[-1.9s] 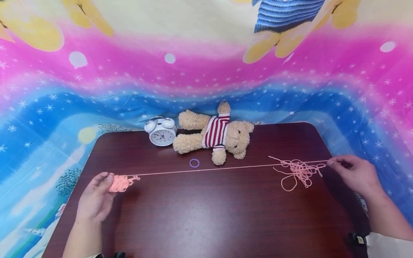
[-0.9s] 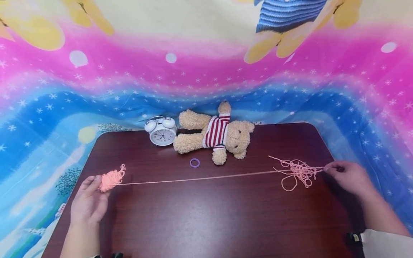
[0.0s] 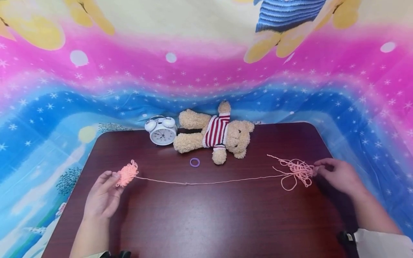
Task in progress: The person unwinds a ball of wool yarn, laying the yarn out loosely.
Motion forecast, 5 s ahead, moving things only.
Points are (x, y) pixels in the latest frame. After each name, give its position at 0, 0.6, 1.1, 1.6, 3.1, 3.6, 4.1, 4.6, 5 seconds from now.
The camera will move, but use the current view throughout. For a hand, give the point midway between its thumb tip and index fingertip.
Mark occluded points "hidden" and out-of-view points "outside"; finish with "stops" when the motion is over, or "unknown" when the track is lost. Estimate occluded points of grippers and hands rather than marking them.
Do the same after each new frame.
pink wool yarn ball: (128, 173) (138, 173) (145, 174) (150, 174) (169, 180) (164, 178) (157, 175) (149, 174) (144, 174)
left hand: (112, 174) (130, 170) (138, 168) (146, 170) (167, 177) (161, 175) (153, 172) (145, 171) (140, 170)
right hand: (311, 166) (308, 163) (279, 163) (248, 165) (184, 178) (194, 177) (210, 172) (229, 171) (248, 171)

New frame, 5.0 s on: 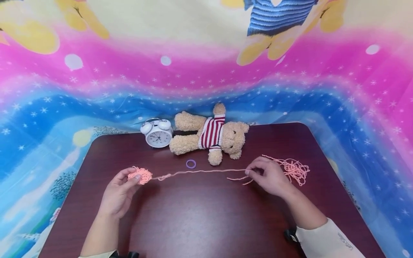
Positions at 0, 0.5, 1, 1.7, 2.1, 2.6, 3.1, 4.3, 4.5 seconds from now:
pink wool yarn ball: (141, 176) (135, 177) (129, 177) (119, 179) (110, 178) (122, 180) (129, 179) (141, 176) (143, 175)
left hand: (136, 173) (130, 173) (123, 174) (112, 174) (101, 173) (111, 175) (120, 174) (131, 171) (133, 170)
right hand: (243, 171) (266, 170) (288, 167) (309, 162) (312, 163) (304, 168) (304, 167) (262, 157) (253, 158)

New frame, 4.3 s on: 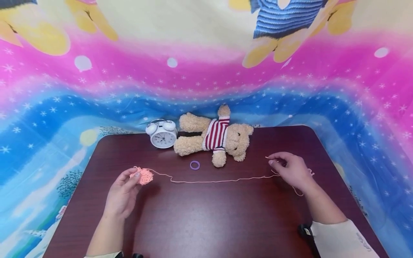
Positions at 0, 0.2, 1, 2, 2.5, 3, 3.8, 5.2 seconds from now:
pink wool yarn ball: (145, 176) (148, 175) (166, 176) (190, 180) (187, 180) (184, 181) (172, 177) (145, 179)
left hand: (136, 171) (138, 170) (160, 172) (184, 174) (183, 174) (177, 175) (165, 173) (139, 175)
right hand: (266, 160) (257, 160) (219, 167) (196, 177) (201, 174) (213, 166) (233, 163) (280, 161)

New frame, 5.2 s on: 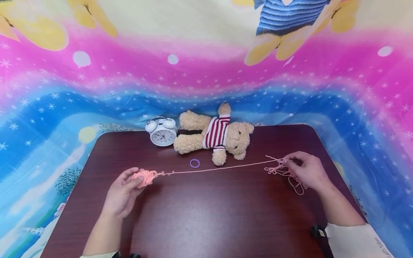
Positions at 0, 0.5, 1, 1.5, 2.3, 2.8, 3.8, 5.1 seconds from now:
pink wool yarn ball: (145, 178) (133, 178) (121, 179) (107, 180) (100, 180) (117, 177) (137, 175) (171, 174)
left hand: (139, 173) (126, 174) (114, 175) (98, 177) (93, 178) (108, 174) (130, 171) (165, 169)
right hand: (280, 160) (300, 160) (315, 161) (323, 163) (319, 168) (312, 172) (292, 161) (229, 165)

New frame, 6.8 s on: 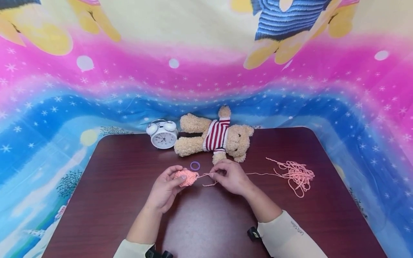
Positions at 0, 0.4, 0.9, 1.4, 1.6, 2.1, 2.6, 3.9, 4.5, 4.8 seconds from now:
pink wool yarn ball: (187, 177) (182, 177) (177, 177) (174, 177) (172, 176) (165, 170) (157, 171) (132, 173) (117, 176) (111, 176)
left hand: (181, 173) (176, 172) (171, 172) (166, 172) (163, 171) (158, 169) (153, 169) (131, 169) (114, 172) (108, 173)
right hand: (208, 174) (216, 173) (228, 168) (238, 166) (243, 166) (252, 168) (262, 168) (311, 169) (330, 169) (337, 172)

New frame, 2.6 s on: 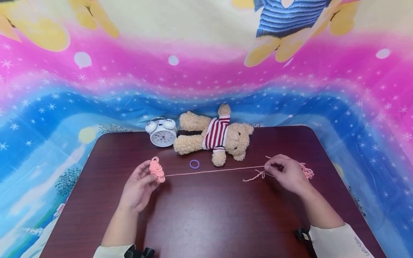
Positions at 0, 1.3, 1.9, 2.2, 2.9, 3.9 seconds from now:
pink wool yarn ball: (157, 170) (132, 172) (116, 174) (110, 174) (115, 175) (132, 174)
left hand: (152, 168) (130, 168) (113, 170) (107, 172) (111, 172) (131, 169)
right hand: (262, 166) (310, 167) (330, 168) (337, 171) (319, 169) (291, 164)

